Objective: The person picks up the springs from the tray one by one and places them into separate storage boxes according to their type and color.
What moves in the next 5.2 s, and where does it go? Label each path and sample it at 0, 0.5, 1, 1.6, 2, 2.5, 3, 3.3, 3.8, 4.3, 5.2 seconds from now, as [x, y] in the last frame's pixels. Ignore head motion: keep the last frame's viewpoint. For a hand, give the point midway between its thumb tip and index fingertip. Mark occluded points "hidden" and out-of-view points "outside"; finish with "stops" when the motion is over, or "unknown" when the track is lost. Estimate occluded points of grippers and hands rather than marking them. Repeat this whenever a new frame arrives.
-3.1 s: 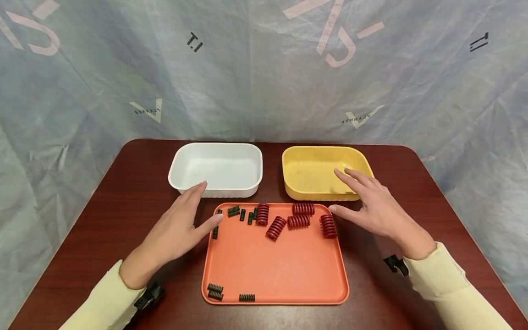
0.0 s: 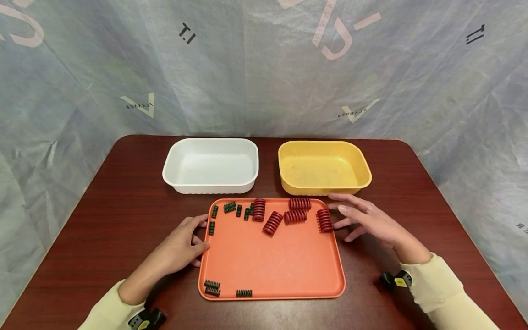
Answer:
large red coil spring: [324, 221] [324, 221] [324, 221] [323, 221] [319, 222] [317, 221] [316, 222] [316, 222] [319, 221] [321, 220] [327, 194]
right hand: [337, 203] [335, 205] [336, 205] [334, 205] [323, 209] [319, 217] [315, 218] [316, 219] [320, 217] [323, 217] [331, 190]

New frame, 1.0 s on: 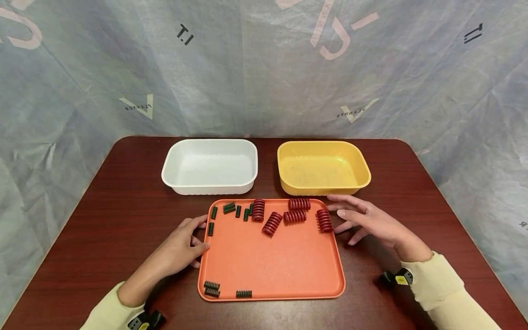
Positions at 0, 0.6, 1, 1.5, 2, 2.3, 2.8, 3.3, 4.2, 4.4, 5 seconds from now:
large red coil spring: [324, 221] [322, 221] [318, 222] [316, 221] [316, 222] [316, 223] [319, 221] [320, 220] [326, 194] [328, 183] [328, 165]
right hand: [335, 205] [333, 205] [323, 209] [319, 217] [314, 218] [315, 219] [320, 217] [322, 217] [330, 190] [332, 178] [331, 160]

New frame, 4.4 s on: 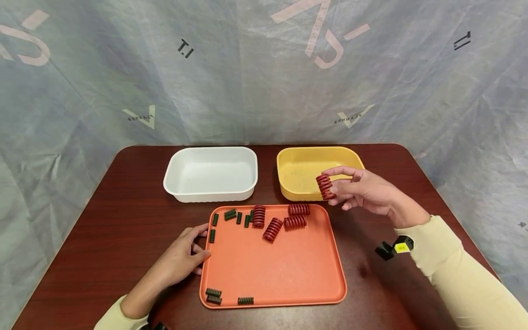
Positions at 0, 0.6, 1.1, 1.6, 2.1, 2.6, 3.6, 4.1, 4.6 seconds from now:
large red coil spring: [326, 187] [326, 170] [320, 165] [317, 165] [314, 169] [314, 172] stops
right hand: [330, 182] [329, 164] [322, 160] [319, 160] [315, 165] [315, 168] [317, 163] [314, 172] [311, 189]

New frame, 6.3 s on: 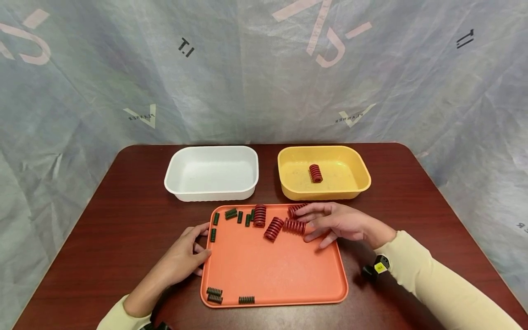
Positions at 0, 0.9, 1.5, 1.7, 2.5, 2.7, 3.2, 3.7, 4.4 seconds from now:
large red coil spring: [295, 226] [288, 227] [289, 225] [289, 222] [293, 191] [297, 181] [298, 162] [293, 151] [297, 155]
right hand: [303, 221] [292, 226] [293, 223] [294, 221] [301, 190] [304, 180] [305, 161] [300, 148] [303, 151]

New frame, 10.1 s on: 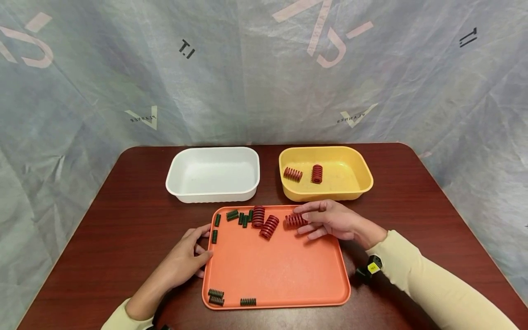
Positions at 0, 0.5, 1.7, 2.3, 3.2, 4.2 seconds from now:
large red coil spring: [296, 220] [297, 215] [305, 178] [307, 167] stops
right hand: [299, 215] [300, 211] [308, 174] [313, 162] [310, 157] [313, 156]

